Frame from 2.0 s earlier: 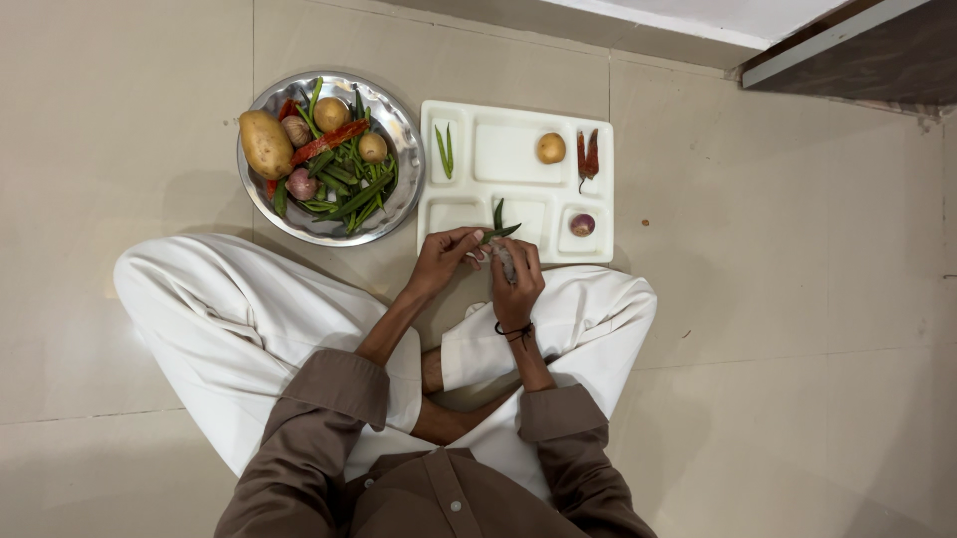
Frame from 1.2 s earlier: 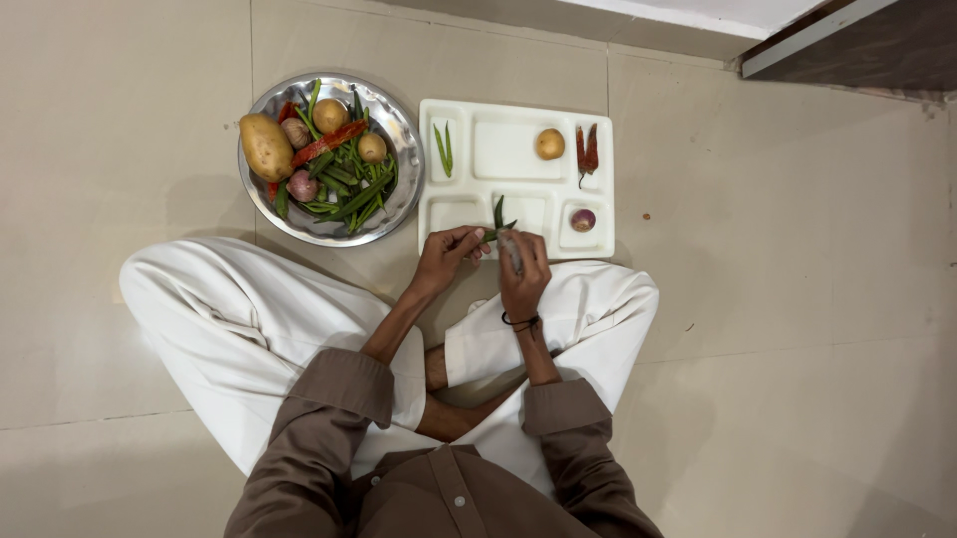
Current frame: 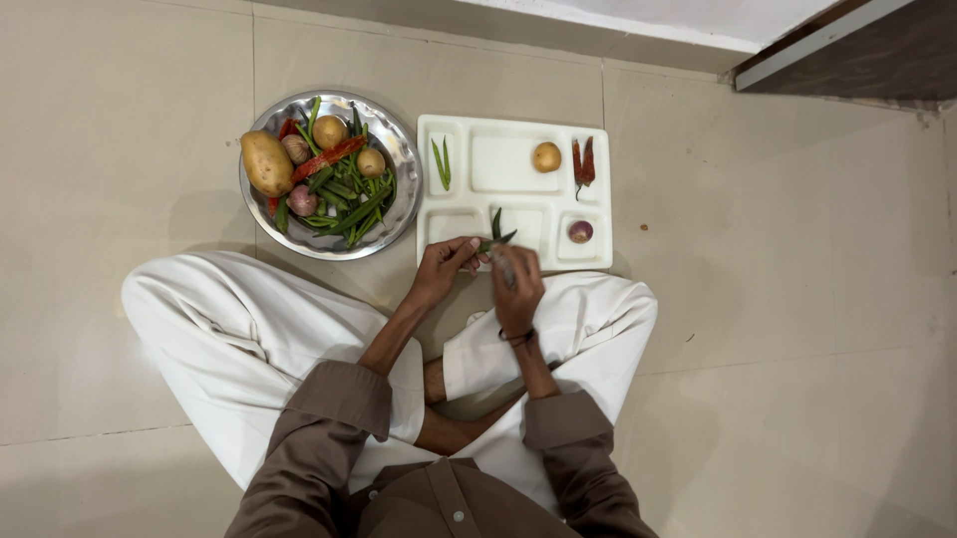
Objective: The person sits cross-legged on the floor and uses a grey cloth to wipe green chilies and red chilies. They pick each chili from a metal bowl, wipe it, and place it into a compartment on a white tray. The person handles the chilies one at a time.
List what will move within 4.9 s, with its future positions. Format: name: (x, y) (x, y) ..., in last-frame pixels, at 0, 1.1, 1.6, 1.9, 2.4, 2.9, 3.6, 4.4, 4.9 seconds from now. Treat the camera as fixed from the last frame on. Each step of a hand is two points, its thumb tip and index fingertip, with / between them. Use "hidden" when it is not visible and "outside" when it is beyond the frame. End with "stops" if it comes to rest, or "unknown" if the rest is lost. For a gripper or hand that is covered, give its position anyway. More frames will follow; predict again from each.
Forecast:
grey cloth: (504, 266) (514, 257) (502, 256) (505, 254) (505, 257) (504, 253) (519, 255) (527, 255) (508, 264)
left hand: (473, 242)/(488, 243) (467, 236)/(485, 236) (476, 245)/(482, 237) (485, 254)/(489, 244) (480, 249)/(484, 250) (480, 253)/(484, 251) (482, 253)/(484, 255) (474, 246)/(483, 256) (483, 255)/(486, 274)
right hand: (497, 261)/(499, 245) (503, 248)/(503, 243) (489, 283)/(499, 226) (482, 275)/(505, 225) (490, 259)/(499, 243) (485, 263)/(494, 235) (509, 250)/(512, 240) (535, 250)/(520, 242) (493, 259)/(492, 243)

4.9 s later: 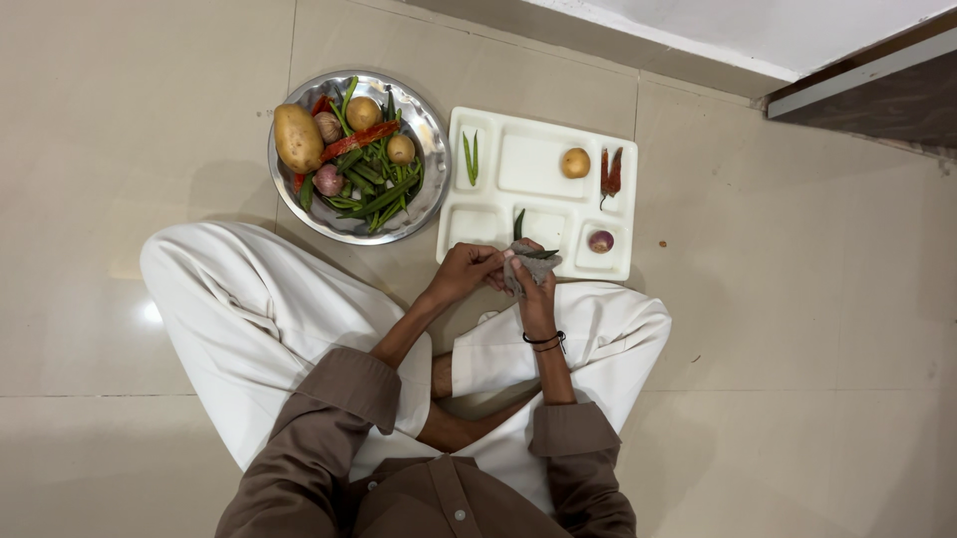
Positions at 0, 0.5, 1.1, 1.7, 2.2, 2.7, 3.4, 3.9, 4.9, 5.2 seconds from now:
grey cloth: (531, 266) (546, 261) (534, 261) (547, 265) (571, 261) (538, 260) (555, 265) (561, 266) (529, 264) (532, 265)
left hand: (506, 255)/(506, 274) (509, 256)/(514, 265) (507, 263)/(509, 253) (514, 267)/(510, 253) (515, 264)/(511, 257) (512, 261)/(514, 255) (519, 267)/(518, 257) (519, 269)/(516, 258) (502, 260)/(514, 242) (500, 260)/(513, 243)
right hand: (517, 260)/(517, 244) (546, 251)/(541, 241) (522, 261)/(519, 251) (539, 254)/(539, 240) (570, 251)/(572, 240) (523, 265)/(530, 236) (547, 253)/(547, 243) (556, 252)/(554, 241) (516, 258)/(517, 239) (520, 255)/(517, 242)

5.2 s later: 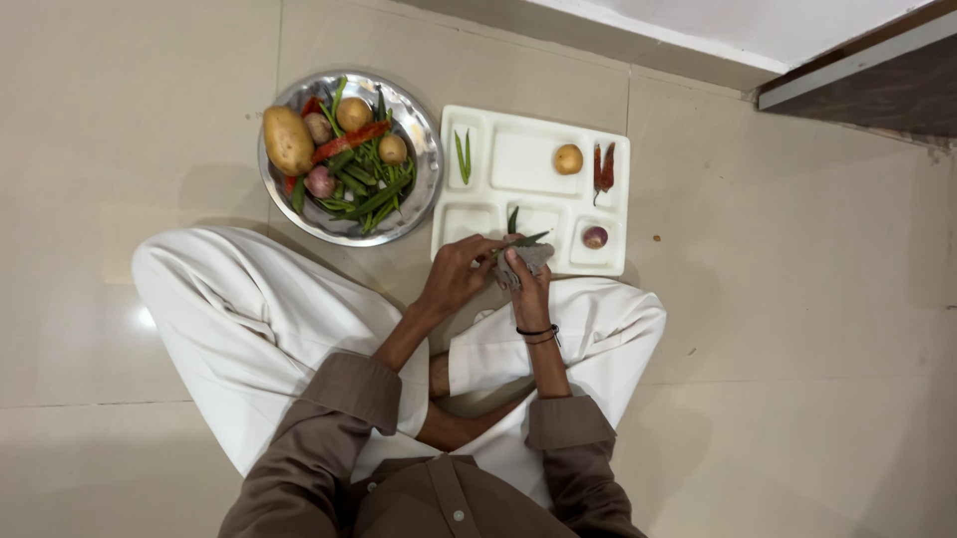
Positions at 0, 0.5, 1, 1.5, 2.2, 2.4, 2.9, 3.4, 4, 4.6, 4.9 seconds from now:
dark green okra pod: (522, 242) (514, 249) (514, 240) (516, 243) (516, 243) (513, 231) (517, 240) (513, 244) (500, 221) stops
grey cloth: (523, 262) (551, 254) (514, 258) (525, 260) (555, 254) (550, 253) (526, 253) (533, 258) (552, 247) (554, 221) (682, 222)
left hand: (491, 257)/(504, 240) (490, 263)/(502, 248) (486, 255)/(498, 235) (497, 258)/(502, 239) (495, 263)/(492, 253) (499, 255)/(499, 238) (493, 244)/(495, 246) (491, 240)/(481, 256) (477, 227)/(483, 249) stops
right hand: (511, 252)/(508, 238) (547, 243)/(548, 232) (498, 257)/(500, 235) (515, 246)/(512, 231) (550, 240)/(550, 229) (548, 244)/(545, 235) (516, 244)/(512, 228) (528, 241)/(522, 234) (553, 247)/(547, 230) (550, 229)/(560, 205) (678, 224)/(712, 222)

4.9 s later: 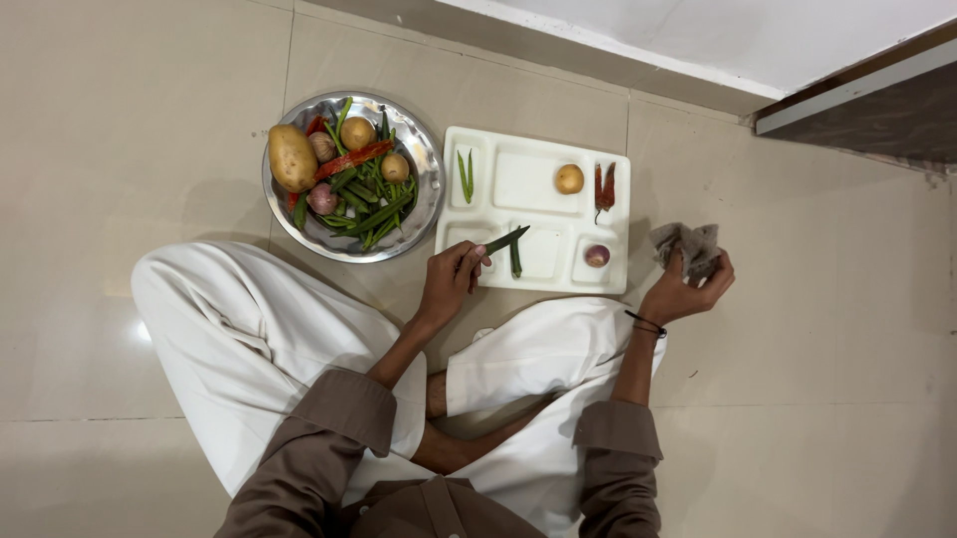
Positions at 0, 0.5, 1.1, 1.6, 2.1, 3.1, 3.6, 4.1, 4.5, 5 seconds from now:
dark green okra pod: (504, 241) (503, 242) (496, 234) (494, 231) (520, 264) (519, 272) (522, 269) (514, 278) (455, 240) (471, 248)
grey cloth: (683, 248) (545, 239) (545, 268) (501, 287) (524, 272) (521, 281) (535, 276) (517, 283) (515, 310) (493, 309)
left hand: (482, 246)/(486, 267) (482, 248)/(484, 269) (472, 240)/(477, 259) (470, 245)/(479, 249) (493, 273)/(497, 260) (486, 284)/(491, 281) (498, 282)/(500, 289) (488, 279)/(491, 277) (428, 244)/(436, 251) (448, 253)/(451, 256)
right hand: (679, 250)/(714, 249) (542, 249)/(561, 228) (546, 272)/(563, 256) (500, 296)/(503, 279) (513, 282)/(531, 247) (510, 282)/(517, 259) (531, 278)/(537, 253) (504, 288)/(514, 258) (514, 325)/(510, 282) (479, 316)/(484, 290)

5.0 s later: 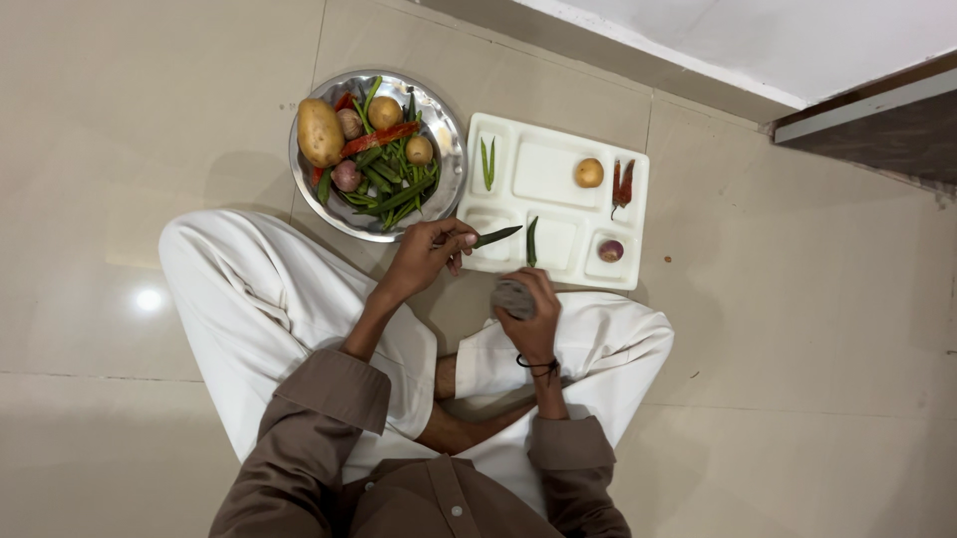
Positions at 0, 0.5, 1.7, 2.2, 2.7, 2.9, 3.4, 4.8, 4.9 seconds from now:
dark green okra pod: (495, 236) (525, 256) (532, 261) (531, 263) (539, 260) (538, 267) (534, 251) (544, 258) (543, 265)
grey cloth: (513, 297) (531, 272) (554, 266) (554, 267) (536, 262) (539, 273) (576, 265) (547, 270) (558, 273)
left hand: (473, 239)/(475, 243) (502, 264)/(508, 262) (517, 273)/(523, 257) (510, 267)/(513, 263) (513, 266)/(515, 265) (513, 271)/(510, 276) (512, 258)/(514, 263) (519, 273)/(514, 291) (520, 278)/(520, 292)
right hand: (498, 304)/(506, 279) (522, 292)/(530, 264) (550, 268)/(548, 259) (550, 267)/(555, 251) (527, 275)/(529, 260) (529, 275)/(533, 255) (578, 270)/(573, 256) (548, 268)/(542, 259) (562, 271)/(556, 257)

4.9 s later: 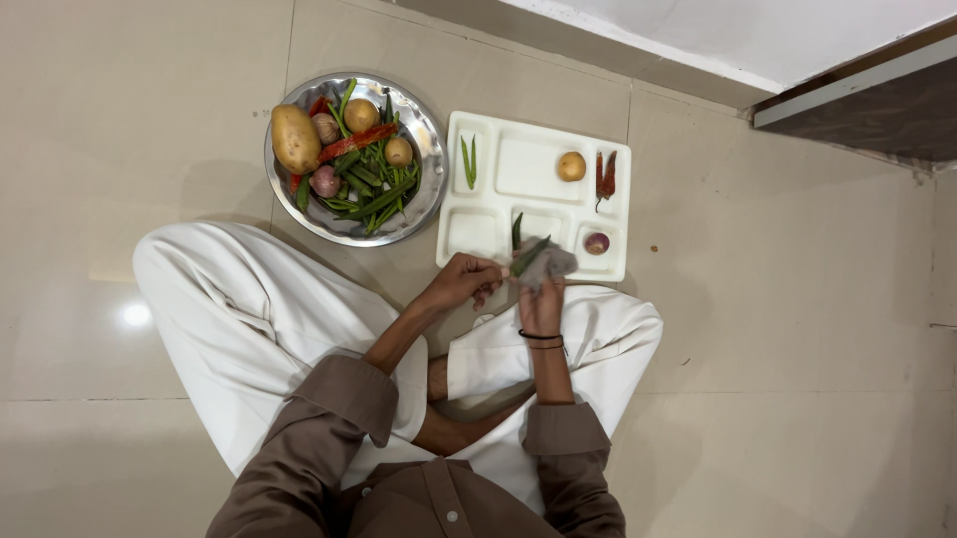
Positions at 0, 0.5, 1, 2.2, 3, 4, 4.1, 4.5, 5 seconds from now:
dark green okra pod: (528, 257) (532, 249) (527, 250) (509, 262) (516, 247) (509, 251) (506, 252) (508, 253) (506, 242)
grey cloth: (544, 265) (528, 260) (531, 260) (518, 265) (529, 259) (511, 273) (532, 262) (536, 263) (552, 261)
left hand: (505, 271)/(506, 285) (505, 265)/(495, 281) (505, 275)/(497, 271) (434, 263)/(446, 255) (503, 273)/(502, 258) (492, 252)/(507, 248) (492, 255)/(507, 251) (489, 248)/(509, 249) (489, 249)/(501, 239)
right hand: (548, 262)/(542, 249) (525, 263)/(514, 248) (532, 255)/(527, 251) (518, 263)/(509, 253) (523, 258)/(515, 250) (506, 270)/(521, 248) (519, 265)/(532, 244) (525, 266)/(543, 246) (548, 258)/(558, 241)

